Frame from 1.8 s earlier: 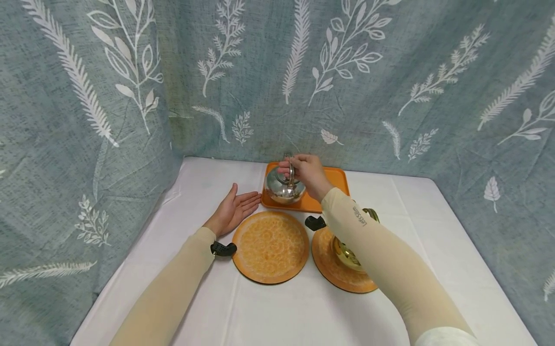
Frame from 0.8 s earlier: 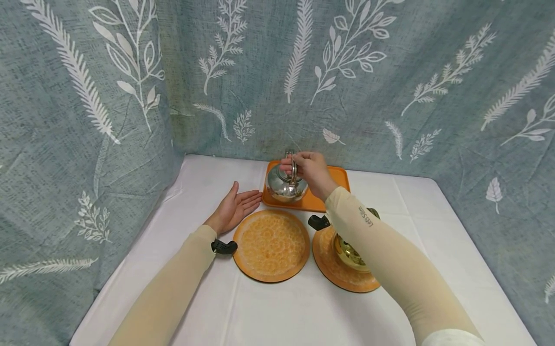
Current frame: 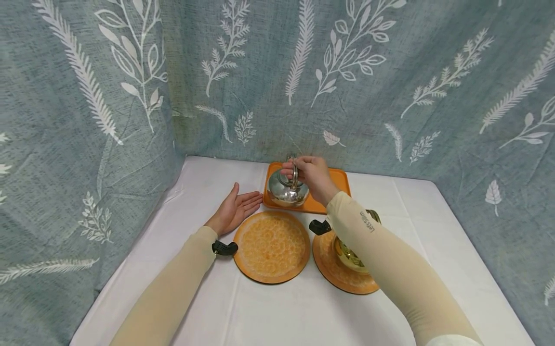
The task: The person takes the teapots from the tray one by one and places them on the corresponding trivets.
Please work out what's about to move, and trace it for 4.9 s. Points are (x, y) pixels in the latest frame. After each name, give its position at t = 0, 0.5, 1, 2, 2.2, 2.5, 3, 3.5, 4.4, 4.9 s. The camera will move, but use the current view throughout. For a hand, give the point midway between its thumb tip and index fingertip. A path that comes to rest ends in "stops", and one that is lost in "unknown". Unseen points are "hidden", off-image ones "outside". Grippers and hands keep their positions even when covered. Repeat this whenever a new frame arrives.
silver teapot: (288, 187) (287, 190) (286, 192) (283, 196) (281, 198) (280, 200) (280, 203) (279, 205) (276, 210) (276, 210)
right hand: (279, 160) (278, 161) (278, 163) (273, 167) (273, 168) (272, 170) (271, 174) (270, 176) (266, 180) (266, 180)

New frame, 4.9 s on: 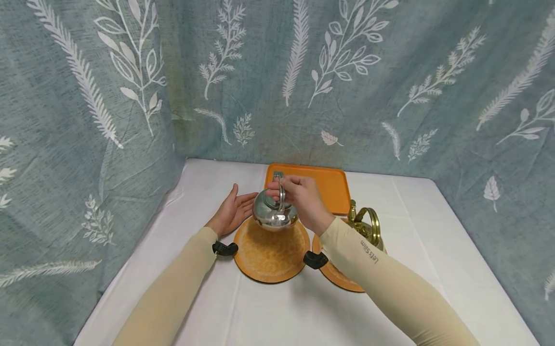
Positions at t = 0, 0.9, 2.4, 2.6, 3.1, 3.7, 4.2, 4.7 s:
silver teapot: (275, 210) (275, 214) (270, 231) (271, 232) (272, 235) (271, 239) stops
right hand: (264, 180) (266, 184) (261, 201) (262, 202) (262, 205) (260, 209) stops

